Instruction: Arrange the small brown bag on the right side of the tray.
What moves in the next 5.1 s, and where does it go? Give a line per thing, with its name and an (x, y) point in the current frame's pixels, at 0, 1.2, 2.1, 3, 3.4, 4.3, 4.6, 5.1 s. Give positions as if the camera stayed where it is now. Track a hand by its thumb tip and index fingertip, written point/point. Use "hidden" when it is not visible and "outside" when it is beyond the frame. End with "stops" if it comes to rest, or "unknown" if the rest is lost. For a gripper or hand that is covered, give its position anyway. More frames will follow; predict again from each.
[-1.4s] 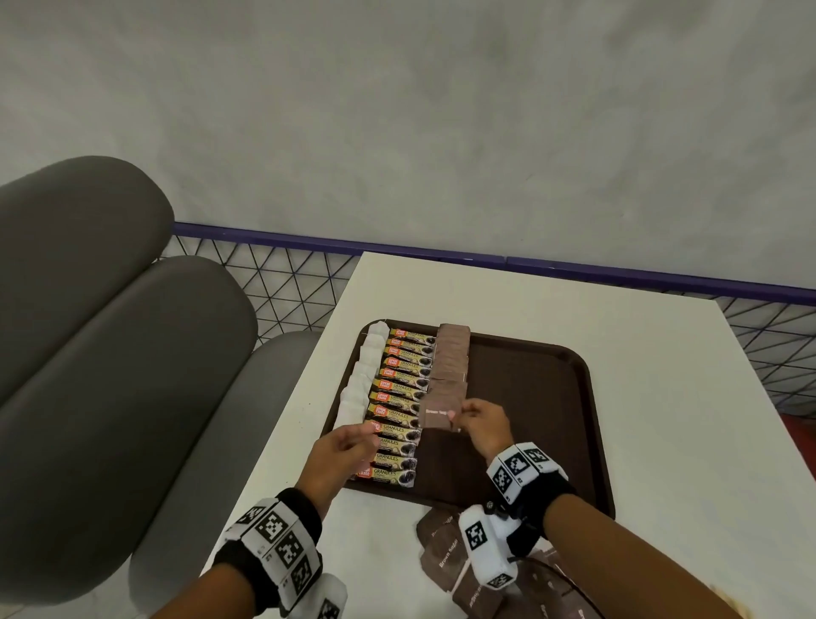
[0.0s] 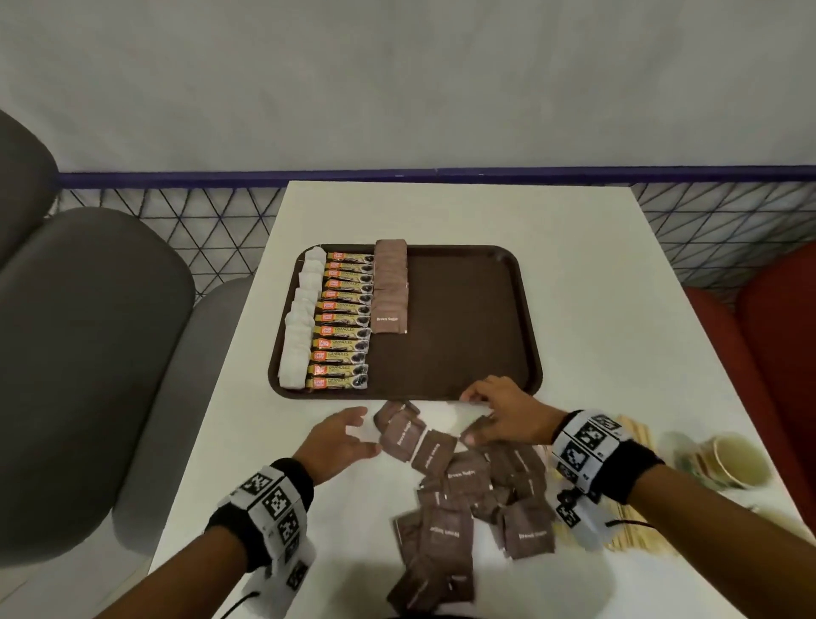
handful of brown sugar packets: (411, 437) (424, 448) (419, 428) (383, 413) (374, 414) (338, 394) (314, 402) (316, 400)
left hand: (380, 447)/(368, 409) (410, 470)/(408, 437) (387, 423)/(376, 402) (365, 375)/(412, 389) (379, 385)/(396, 384) (343, 385)/(349, 366) (317, 389)/(323, 370) (314, 387)/(322, 368)
right hand: (464, 439)/(460, 401) (436, 498)/(447, 417) (421, 466)/(415, 425) (366, 399)/(366, 386) (368, 408)/(390, 374) (400, 334)/(406, 323) (396, 340)/(398, 329) (393, 333)/(402, 314)

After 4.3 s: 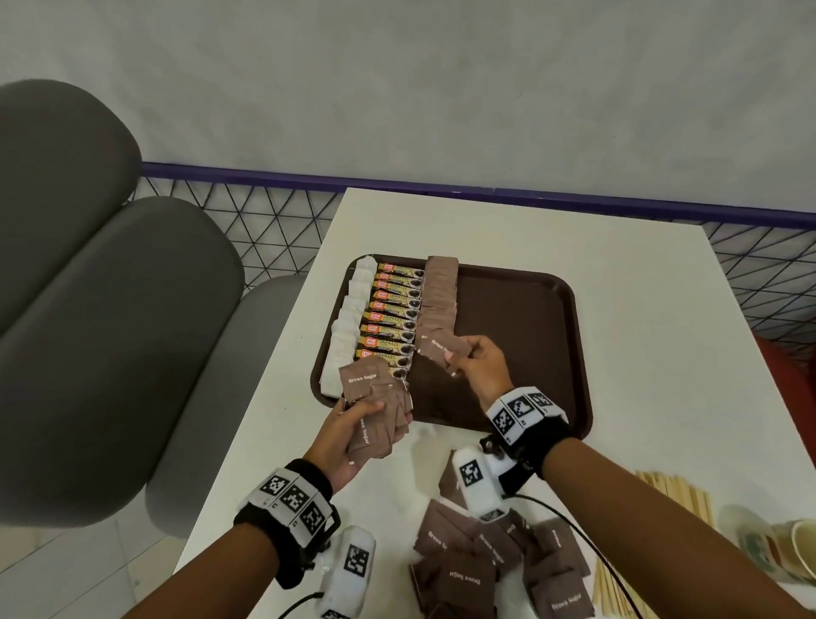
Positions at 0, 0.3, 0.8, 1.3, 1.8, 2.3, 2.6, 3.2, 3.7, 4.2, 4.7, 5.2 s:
handful of brown sugar packets: (375, 407) (349, 408) (349, 406) (352, 400) (351, 397) (347, 398) (344, 399) (344, 389) (345, 379) (340, 384) stops
brown sugar packet: hidden hidden hidden (369, 388) (384, 380) (434, 356) (430, 356) (425, 351) (430, 357) hidden hidden hidden
brown sugar packet: hidden hidden hidden hidden hidden (353, 423) (348, 425) (363, 411) (373, 389) (434, 351) (430, 364) (424, 360)
left hand: (386, 402)/(393, 383) (360, 402)/(365, 382) (356, 400)/(366, 381) (362, 389)/(367, 376) (366, 391)/(368, 369) (362, 399)/(365, 376) (358, 402)/(362, 375) (361, 397)/(354, 364) (360, 378)/(367, 360) (347, 381)/(348, 362) (346, 390)/(344, 372) (353, 397)/(348, 370)
right hand: (446, 355)/(454, 346) (440, 360)/(442, 349) (437, 352)/(447, 334) (361, 395)/(388, 363) (383, 392)/(395, 379) (446, 356)/(444, 349) (446, 354)/(439, 344) (404, 356)/(424, 336) (361, 406)/(379, 383) (438, 356)/(438, 352) (443, 367)/(442, 351) (419, 356)/(433, 348)

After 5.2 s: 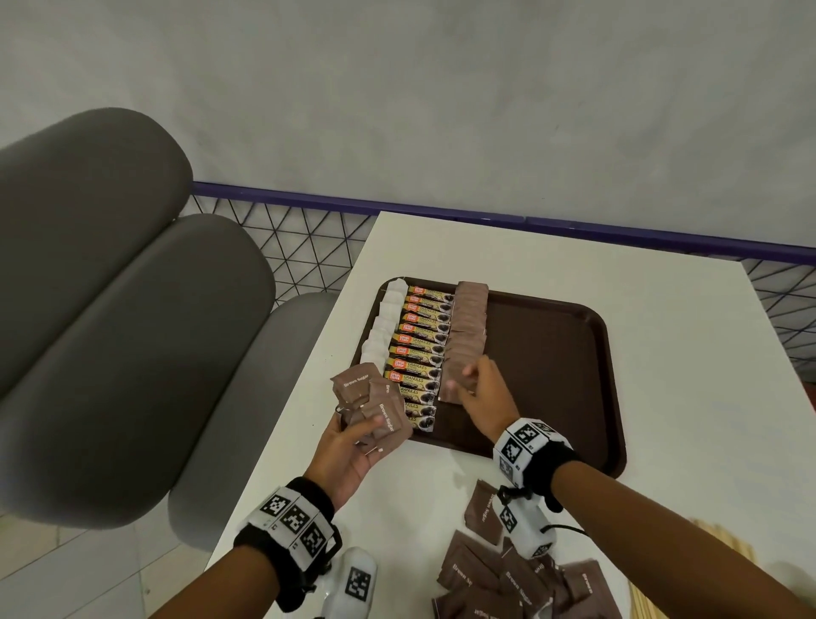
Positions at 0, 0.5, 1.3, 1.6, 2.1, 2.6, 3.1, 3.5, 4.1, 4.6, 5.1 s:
handful of brown sugar packets: (370, 407) (373, 404) (365, 409) (365, 410) (376, 419) (366, 428) (370, 423) (374, 423) (364, 416) (355, 425) (368, 425)
brown sugar packet: (386, 419) (392, 423) (456, 397) (455, 396) (456, 399) (458, 403) hidden hidden hidden hidden hidden
brown sugar packet: hidden (366, 382) (366, 381) (367, 382) (383, 388) (457, 373) (458, 406) (455, 406) hidden hidden hidden
brown sugar packet: hidden hidden hidden hidden hidden (385, 430) (388, 423) (396, 421) (398, 411) (448, 402) (454, 410)
left hand: (383, 419)/(379, 392) (384, 405)/(391, 393) (373, 410)/(373, 392) (375, 413)/(372, 393) (388, 419)/(388, 400) (376, 426)/(375, 405) (378, 419)/(381, 402) (382, 422)/(385, 400) (383, 422)/(383, 395) (361, 421)/(373, 406) (373, 421)/(385, 408)
right hand: (449, 382)/(464, 375) (390, 435)/(404, 409) (467, 391)/(462, 385) (467, 391)/(465, 380) (403, 384)/(401, 382) (471, 370)/(473, 365) (476, 401)/(476, 399) (471, 401)/(474, 398) (412, 413)/(415, 418) (457, 396)/(453, 389) (463, 393)/(457, 386)

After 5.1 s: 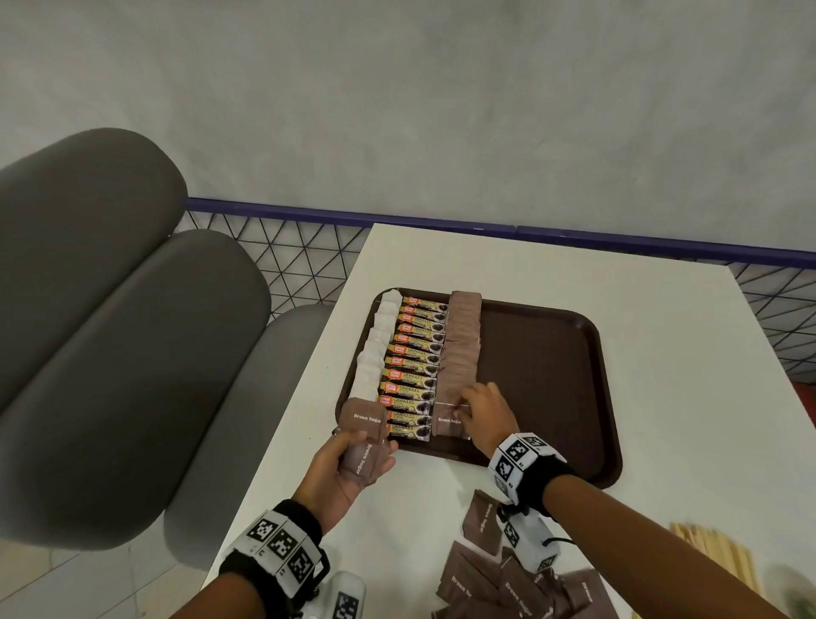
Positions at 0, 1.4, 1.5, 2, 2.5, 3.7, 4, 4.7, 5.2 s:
handful of brown sugar packets: (363, 437) (367, 449) (368, 449) (379, 446) (366, 439) (368, 426) (381, 422) (416, 385) hidden
brown sugar packet: hidden hidden hidden (396, 446) (413, 416) (443, 431) (447, 431) stops
brown sugar packet: hidden hidden hidden hidden hidden (381, 427) (400, 422) (445, 376) (509, 310)
brown sugar packet: hidden hidden hidden hidden hidden hidden (365, 418) (408, 383) (404, 365)
left hand: (368, 433)/(381, 419) (377, 446)/(379, 425) (379, 444)/(380, 425) (385, 443)/(392, 424) (377, 437)/(384, 420) (372, 429)/(371, 403) (389, 423)/(388, 399) (432, 383)/(433, 369) (403, 369)/(413, 356)
right hand: (459, 402)/(452, 395) (457, 427)/(461, 423) (459, 424)/(461, 414) (441, 408)/(448, 397) (410, 413)/(420, 409) (452, 427)/(438, 396) (438, 402)/(436, 391) (443, 384)/(444, 373) (517, 313)/(517, 306)

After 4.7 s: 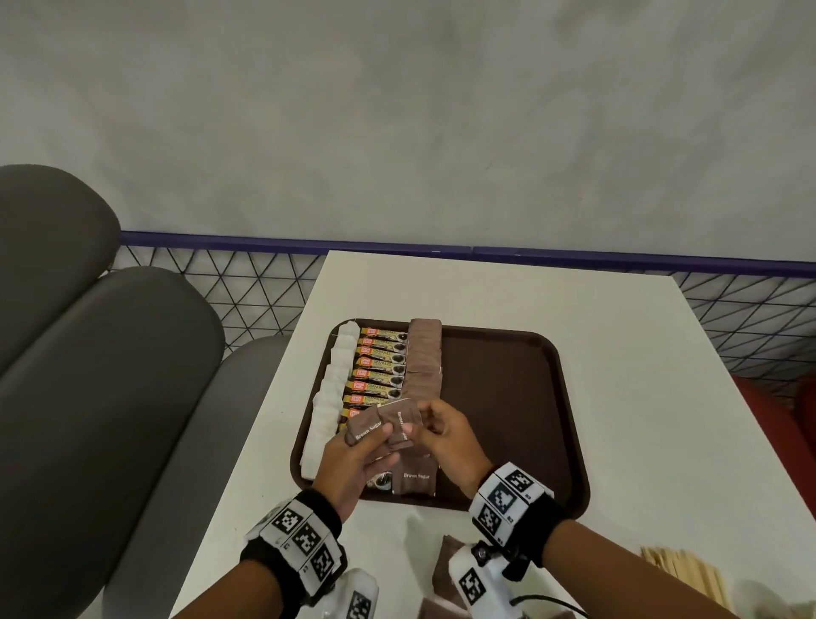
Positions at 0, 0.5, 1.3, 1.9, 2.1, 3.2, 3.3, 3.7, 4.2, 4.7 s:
brown sugar packet: (402, 420) (468, 338) (455, 333) (455, 330) (455, 330) hidden hidden hidden hidden hidden
brown sugar packet: (365, 429) (361, 406) (353, 392) (382, 391) (385, 390) (459, 339) stops
left hand: (390, 427)/(391, 410) (360, 410)/(371, 395) (351, 397)/(356, 384) (375, 397)/(379, 384) (377, 398)/(381, 390) (349, 410)/(354, 402) (355, 427)/(360, 417) (370, 564)/(386, 550) outside/(416, 598) outside/(443, 561)
right hand: (403, 426)/(403, 413) (477, 338)/(476, 332) (472, 327)/(464, 316) (398, 384)/(393, 379) (400, 389)/(402, 383) (469, 340)/(481, 339) (476, 341)/(487, 340) (497, 454)/(492, 447) outside/(493, 576) outside/(487, 564)

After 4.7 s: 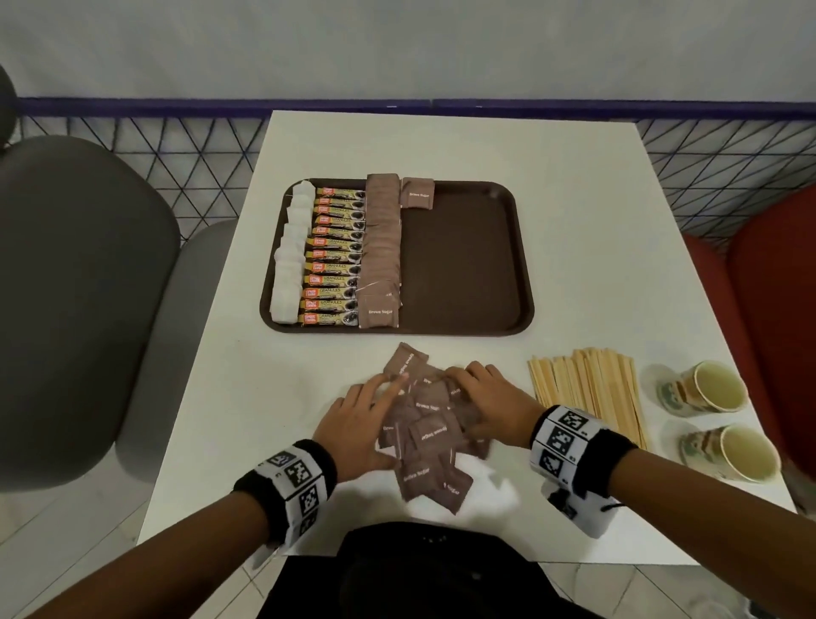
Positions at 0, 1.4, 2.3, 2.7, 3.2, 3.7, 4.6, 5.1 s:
heap of brown sugar packets: (427, 425) (401, 398) (398, 390) (406, 365) (382, 361) (372, 351) (369, 348) (353, 349)
brown sugar packet: hidden hidden hidden hidden hidden (379, 330) (379, 303) (436, 255)
left hand: (407, 461)/(405, 368) (392, 421)/(369, 350) (387, 395)/(379, 359) (367, 319)/(371, 318) (389, 311)/(410, 319) (369, 333)/(385, 321) (392, 340)/(392, 317) (365, 341)/(364, 317)
right hand: (462, 427)/(443, 370) (424, 429)/(393, 362) (401, 420)/(395, 371) (415, 394)/(403, 349) (387, 388)/(377, 320) (379, 378)/(382, 301) (386, 312)/(388, 308) (444, 252)/(444, 248)

